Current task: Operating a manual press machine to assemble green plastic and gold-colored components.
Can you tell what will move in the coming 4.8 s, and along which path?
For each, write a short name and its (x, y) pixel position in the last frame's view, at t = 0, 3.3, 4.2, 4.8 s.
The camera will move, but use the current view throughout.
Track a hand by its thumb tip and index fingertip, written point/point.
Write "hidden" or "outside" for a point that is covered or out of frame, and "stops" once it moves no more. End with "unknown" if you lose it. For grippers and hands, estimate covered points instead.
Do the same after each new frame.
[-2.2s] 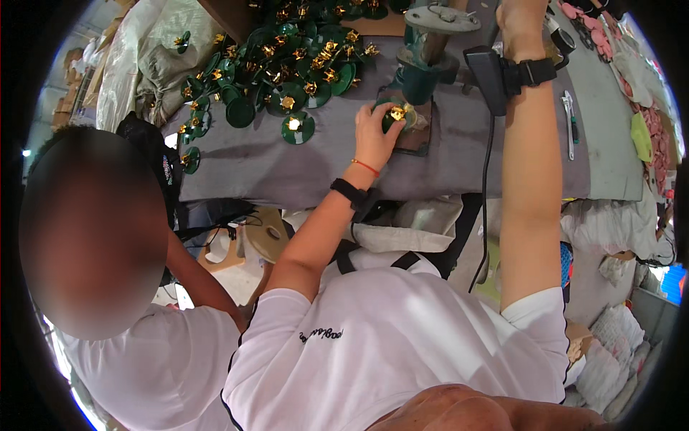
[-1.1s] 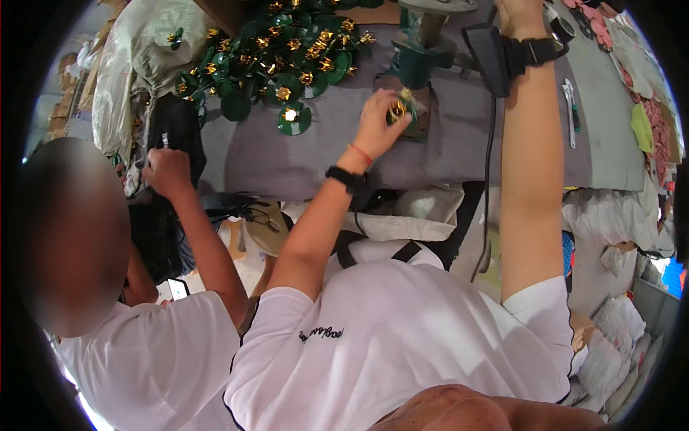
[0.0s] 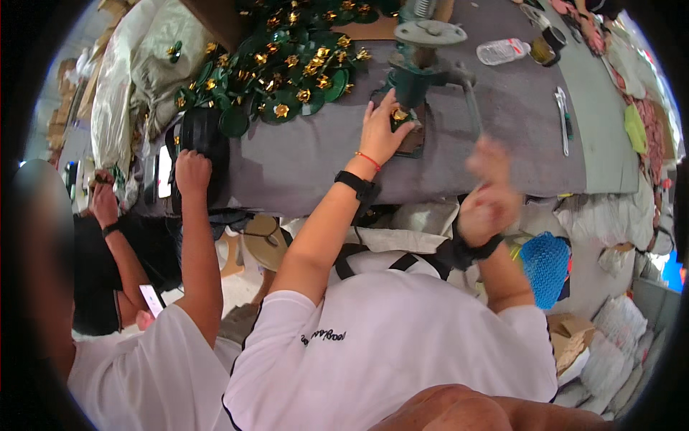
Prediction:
press lever with red knob: (475, 124) (496, 5) (501, 109) (495, 3)
left hand: (410, 123)/(392, 91) (350, 108)/(334, 99) (422, 121)/(397, 80) (414, 130)/(406, 123)
right hand: (502, 183)/(489, 177) outside (542, 94)/(523, 70) outside

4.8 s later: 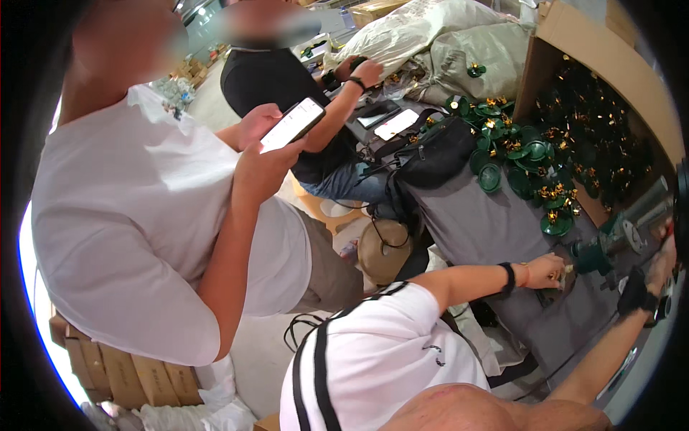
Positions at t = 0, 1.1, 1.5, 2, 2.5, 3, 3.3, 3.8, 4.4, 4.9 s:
press lever with red knob: (657, 250) (643, 258) (603, 305) (643, 262) (642, 259) (643, 274) (587, 310) (652, 249) (642, 261) (584, 318)
green disc with gold cup: hidden (555, 221) (555, 221) (555, 221) (552, 226) (558, 272) (559, 271) (516, 300) hidden hidden
green disc with gold cup: hidden hidden hidden hidden (506, 207) (506, 207) (506, 207) (506, 207) (566, 272) (564, 273)
left hand: (554, 288)/(554, 279) (555, 276)/(558, 261) (552, 280)/(557, 262) (552, 283)/(558, 267) (552, 232)/(552, 220) (552, 277)/(565, 250) (555, 282)/(566, 256) (514, 309)/(528, 291) (559, 278)/(572, 250) (559, 289)/(572, 250)

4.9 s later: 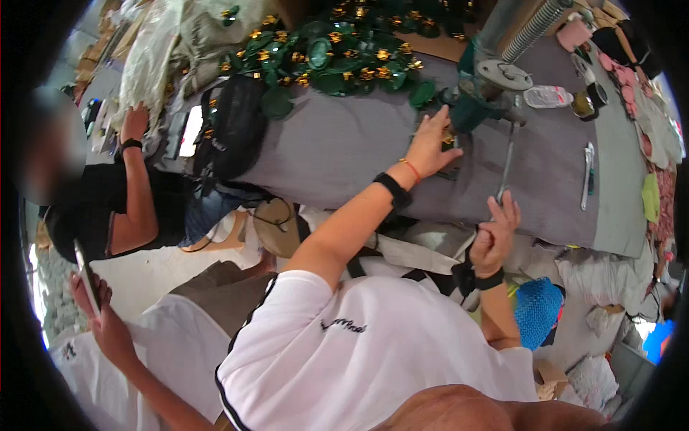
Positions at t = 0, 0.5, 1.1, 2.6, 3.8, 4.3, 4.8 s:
press lever with red knob: (506, 172) (558, 53) (563, 62) (575, 107) (543, 79) (539, 73) (552, 60)
green disc with gold cup: (447, 139) (438, 170) hidden hidden hidden hidden hidden
green disc with gold cup: hidden hidden (324, 114) (456, 131) hidden hidden hidden
green disc with gold cup: hidden hidden hidden (334, 126) (355, 120) (420, 135) (441, 135)
left hand: (457, 149)/(442, 105) (443, 182)/(441, 166) (320, 117)/(322, 109) (460, 144)/(454, 118) (354, 115)/(345, 109) (423, 136)/(419, 118) (449, 143)/(434, 97)
right hand: (486, 226)/(485, 226) (581, 9)/(563, 7) (579, 17)/(568, 20) (601, 94)/(586, 75) (586, 6)/(564, 13) (576, 3)/(555, 8) (590, 17)/(570, 16)

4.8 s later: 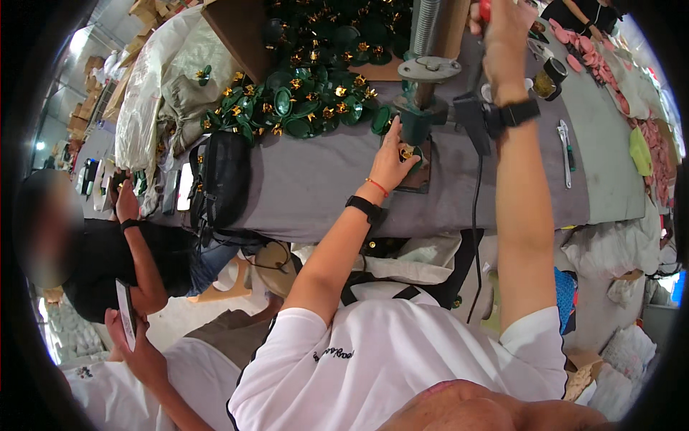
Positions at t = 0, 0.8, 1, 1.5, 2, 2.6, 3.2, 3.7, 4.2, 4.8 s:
press lever with red knob: (480, 52) (482, 47) (482, 48) (485, 46) (492, 147) (482, 56) (477, 66) (495, 97) (492, 114) (485, 55)
green disc with gold cup: (381, 120) (381, 120) (381, 120) (388, 155) (409, 157) (402, 177) hidden hidden hidden hidden
green disc with gold cup: (408, 154) (384, 239) (378, 260) hidden hidden hidden hidden hidden hidden hidden
green disc with gold cup: hidden hidden hidden hidden hidden hidden (341, 132) (408, 157) (414, 151) hidden
left hand: (417, 160)/(394, 120) (412, 198)/(405, 188) (390, 171)/(393, 157) (393, 157)/(386, 145) (412, 164)/(403, 146) (407, 188)/(401, 167) (346, 130)/(341, 124) (410, 161)/(396, 136) (421, 159)/(415, 145) (319, 132)/(295, 113)
right hand: outside/(486, 1) outside outside outside (524, 146)/(505, 140) outside outside (521, 73)/(498, 76) (542, 96)/(507, 89) outside

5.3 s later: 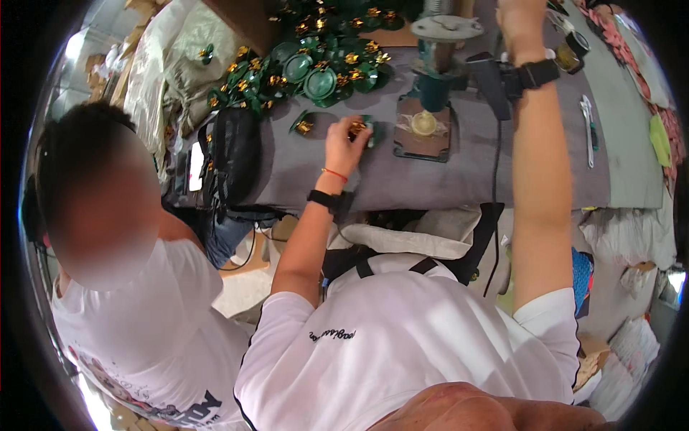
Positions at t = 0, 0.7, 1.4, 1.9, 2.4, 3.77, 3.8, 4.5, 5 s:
press lever with red knob: (498, 38) (488, 145) (507, 35) (500, 34) (486, 136) (509, 39) (514, 52) (508, 23) (503, 31)
green disc with gold cup: (361, 130) (423, 126) (407, 190) (407, 190) (407, 190) (407, 190) (407, 190) hidden hidden
green disc with gold cup: (303, 124) (303, 124) (301, 127) (419, 122) (427, 122) hidden hidden hidden hidden
green disc with gold cup: hidden hidden hidden hidden hidden (429, 122) (429, 123) (427, 131) (415, 171)
left hand: (368, 130)/(357, 119) (438, 130)/(422, 101) (337, 147)/(333, 128) (425, 127)/(415, 110) (433, 134)/(424, 108) (434, 130)/(420, 113) (433, 130)/(420, 113) (434, 142)/(425, 129) (357, 94)/(344, 73)
right hand: outside (483, 204)/(480, 201) outside outside (479, 201)/(478, 197) outside (554, 12)/(525, 18) outside outside

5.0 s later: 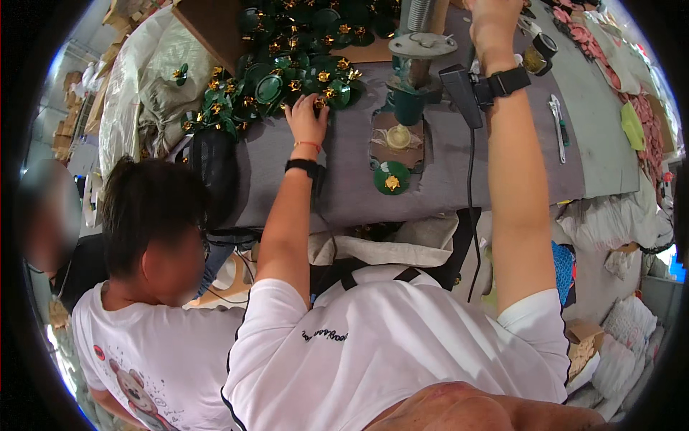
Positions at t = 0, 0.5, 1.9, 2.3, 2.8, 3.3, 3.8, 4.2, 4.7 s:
press lever with red knob: (474, 45) (492, 93) (480, 42) (485, 144) (492, 50) (504, 45) (470, 54) (471, 149) (482, 48)
green disc with gold cup: (315, 106) (402, 138) hidden hidden hidden hidden hidden hidden hidden
green disc with gold cup: hidden (315, 116) (386, 139) (401, 139) (407, 139) (393, 180) stops
green disc with gold cup: (337, 94) (337, 94) (337, 94) (337, 94) (337, 94) (349, 92) (398, 139) (406, 137) (400, 143)
left hand: (329, 112)/(316, 92) (404, 143)/(390, 114) (386, 138)/(371, 118) (407, 142)/(387, 109) (414, 146)/(405, 134) (356, 95)/(338, 82) (403, 139)/(388, 114) (412, 141)/(396, 118) (410, 148)/(399, 138)
right hand: outside (524, 71)/(504, 71) outside (515, 163)/(493, 157) outside outside outside (488, 212)/(475, 209) outside

